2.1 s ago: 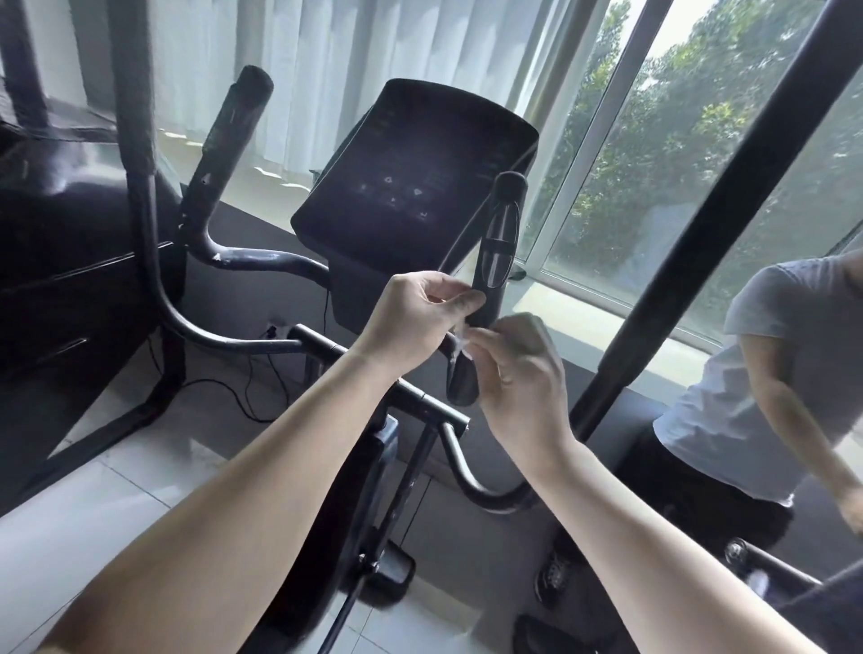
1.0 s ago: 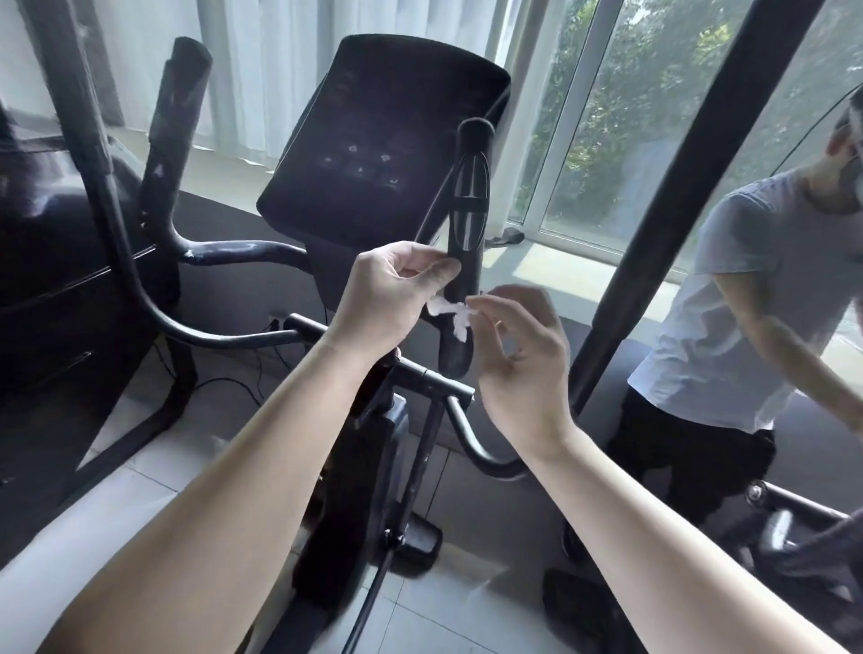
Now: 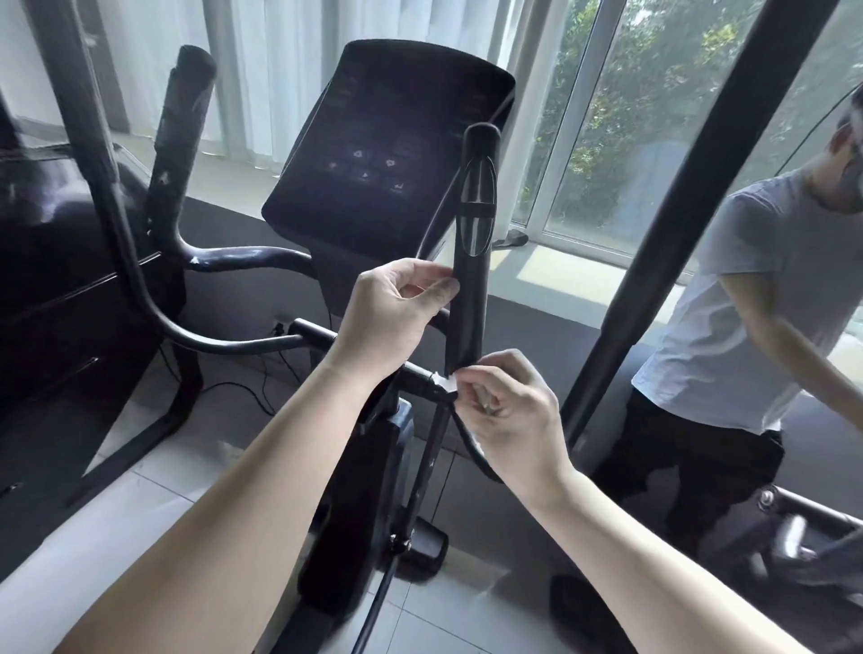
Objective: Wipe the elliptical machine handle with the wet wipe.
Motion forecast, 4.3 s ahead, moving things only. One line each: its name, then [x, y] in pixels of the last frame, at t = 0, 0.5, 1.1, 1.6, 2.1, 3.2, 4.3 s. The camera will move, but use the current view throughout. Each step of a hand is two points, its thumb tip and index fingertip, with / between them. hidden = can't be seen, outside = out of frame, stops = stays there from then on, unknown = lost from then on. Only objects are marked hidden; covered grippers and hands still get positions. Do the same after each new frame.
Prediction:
white wet wipe: [446, 383] [461, 314] [488, 350] [479, 372] [479, 355] [474, 384] [476, 385]
left hand: [456, 283]/[455, 278] [456, 283]/[456, 276] [460, 312]/[459, 295] [455, 320]/[463, 305] [462, 323]/[469, 306] [470, 347]/[466, 326] [468, 354]/[470, 336]
right hand: [473, 384]/[462, 377] [482, 309]/[482, 299] [500, 346]/[497, 338] [482, 366]/[477, 356] [487, 354]/[483, 356] [478, 383]/[477, 372] [479, 384]/[478, 383]

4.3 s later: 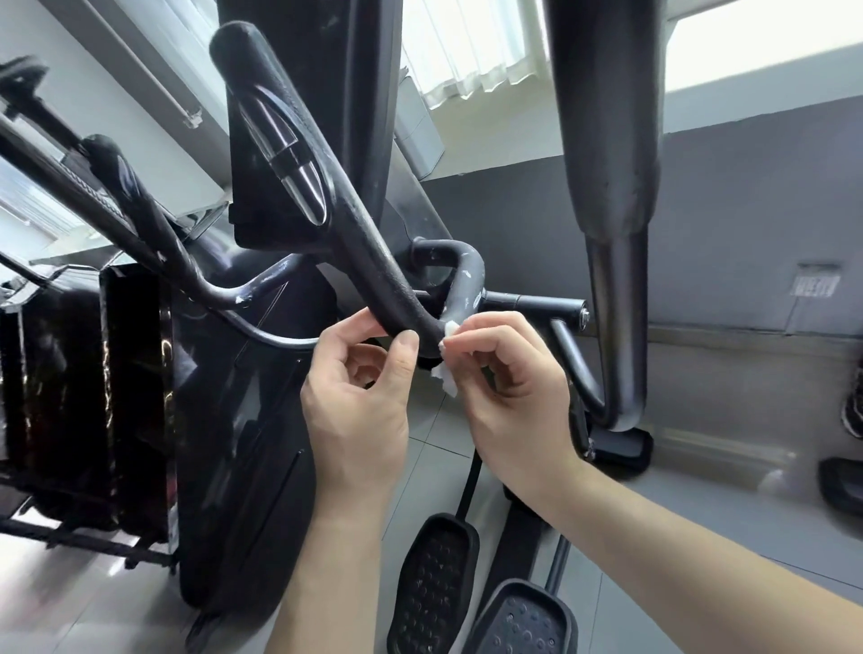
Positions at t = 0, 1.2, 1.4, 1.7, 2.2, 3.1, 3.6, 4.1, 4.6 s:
white wet wipe: [448, 356] [426, 339] [471, 335] [447, 336] [466, 323] [487, 306] [477, 291] [468, 299] [476, 309]
right hand: [454, 351]/[448, 353] [440, 337]/[427, 327] [483, 330]/[465, 318] [462, 330]/[443, 317] [478, 318]/[488, 313] [497, 311]/[488, 303] [478, 290]/[476, 289] [470, 293]/[471, 301] [479, 301]/[474, 315]

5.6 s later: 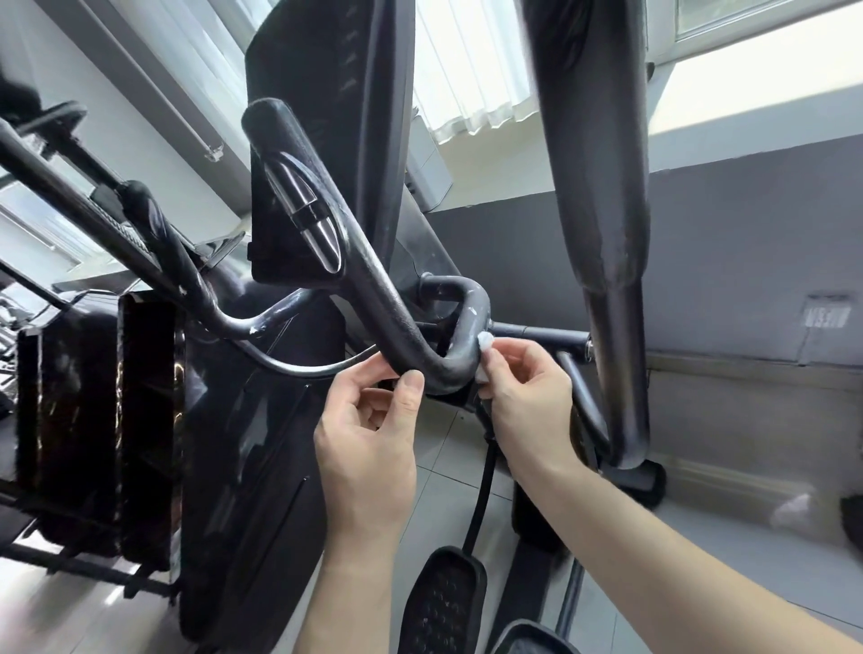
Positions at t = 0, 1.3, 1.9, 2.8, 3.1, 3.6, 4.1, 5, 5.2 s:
white wet wipe: [484, 349] [460, 358] [457, 388] [436, 358] [437, 362] [427, 371] [422, 379] [396, 389] [410, 388]
left hand: [410, 368]/[397, 353] [410, 372]/[397, 357] [406, 375]/[397, 357] [390, 400]/[399, 367] [387, 404]/[392, 377] [391, 397]/[392, 376] [393, 404]/[397, 389] [404, 396]/[397, 388] [417, 401]/[410, 393]
right hand: [488, 340]/[482, 349] [467, 362]/[463, 365] [467, 386]/[462, 392] [444, 371]/[443, 374] [443, 390]/[437, 384] [433, 393]/[423, 385] [435, 398]/[416, 387] [486, 400]/[431, 365] [496, 404]/[433, 362]

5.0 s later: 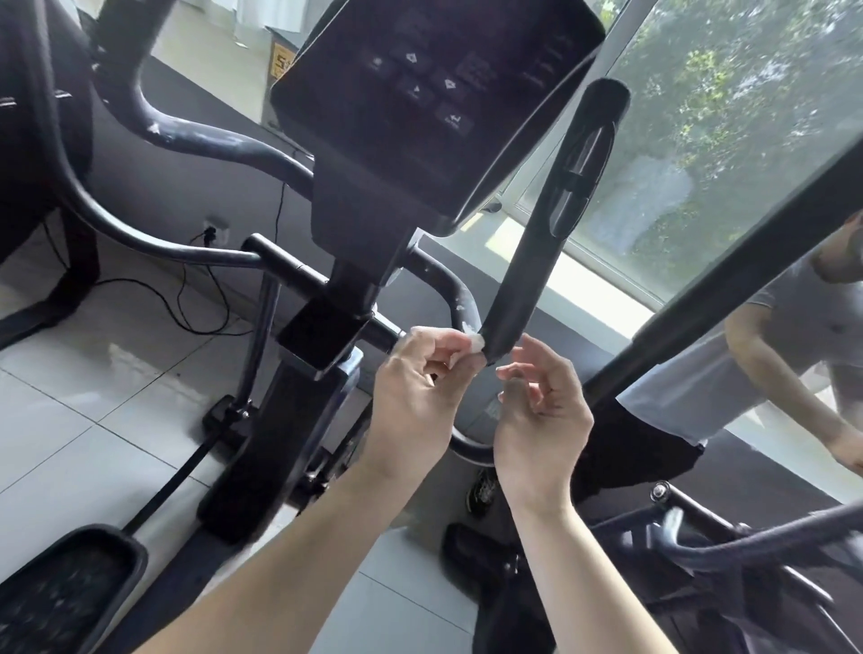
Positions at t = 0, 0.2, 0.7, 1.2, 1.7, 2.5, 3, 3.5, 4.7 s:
white wet wipe: [473, 345] [480, 350] [477, 362] [473, 356] [458, 362] [466, 341] [461, 315] [460, 294] [457, 374]
left hand: [481, 354]/[474, 345] [482, 363]/[475, 354] [479, 367]/[475, 367] [472, 349]/[472, 354] [460, 354]/[458, 359] [462, 342]/[477, 331] [443, 317]/[462, 315] [445, 291]/[461, 289] [447, 369]/[457, 365]
right hand: [515, 387]/[519, 343] [521, 392]/[517, 341] [521, 395]/[514, 348] [522, 393]/[516, 348] [517, 393]/[514, 348] [505, 373]/[516, 341] [504, 371]/[513, 339] [500, 373]/[511, 340] [480, 384]/[483, 374]

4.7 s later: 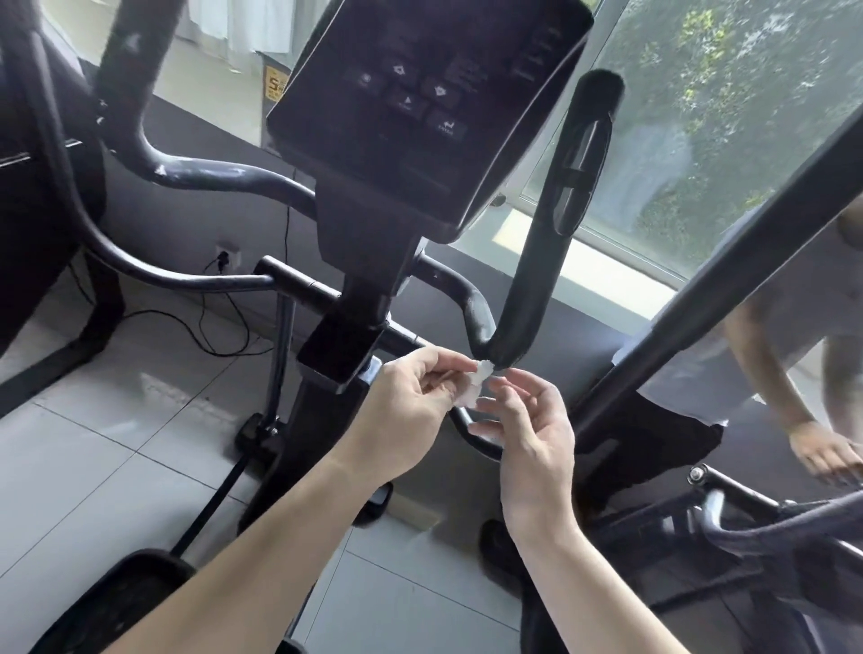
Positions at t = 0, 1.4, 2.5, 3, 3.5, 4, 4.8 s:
white wet wipe: [476, 380] [525, 354] [549, 325] [515, 340] [487, 363] [530, 367] [512, 409]
left hand: [466, 375]/[476, 370] [512, 344]/[507, 337] [487, 346]/[500, 331] [471, 349]/[486, 339] [467, 347]/[485, 337] [468, 353]/[483, 346] [517, 387]/[500, 379]
right hand: [501, 388]/[502, 376] [531, 352]/[538, 340] [542, 322]/[546, 319] [513, 341]/[517, 333] [493, 369]/[491, 364] [540, 371]/[544, 362] [513, 404]/[521, 392]

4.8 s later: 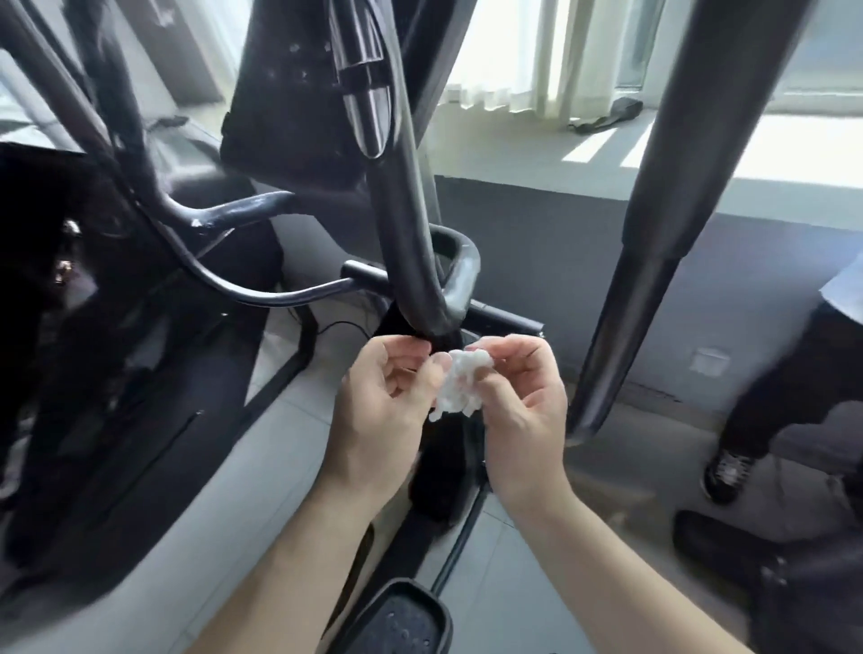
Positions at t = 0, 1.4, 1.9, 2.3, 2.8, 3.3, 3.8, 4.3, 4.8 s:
white wet wipe: [460, 380] [460, 310] [453, 305] [490, 293] [471, 272] [484, 298] [484, 355] [447, 284] [475, 276]
left hand: [443, 354]/[431, 347] [394, 281]/[394, 265] [429, 287]/[402, 266] [436, 295]/[405, 268] [432, 290]/[407, 269] [402, 284]/[391, 266] [480, 357]/[483, 352] [423, 287]/[408, 259] [430, 284]/[427, 260]
right hand: [480, 373]/[483, 357] [469, 325]/[463, 306] [468, 326]/[462, 305] [498, 301]/[499, 285] [490, 296]/[481, 273] [483, 294]/[491, 295] [474, 365]/[488, 351] [451, 300]/[450, 286] [485, 296]/[477, 278]

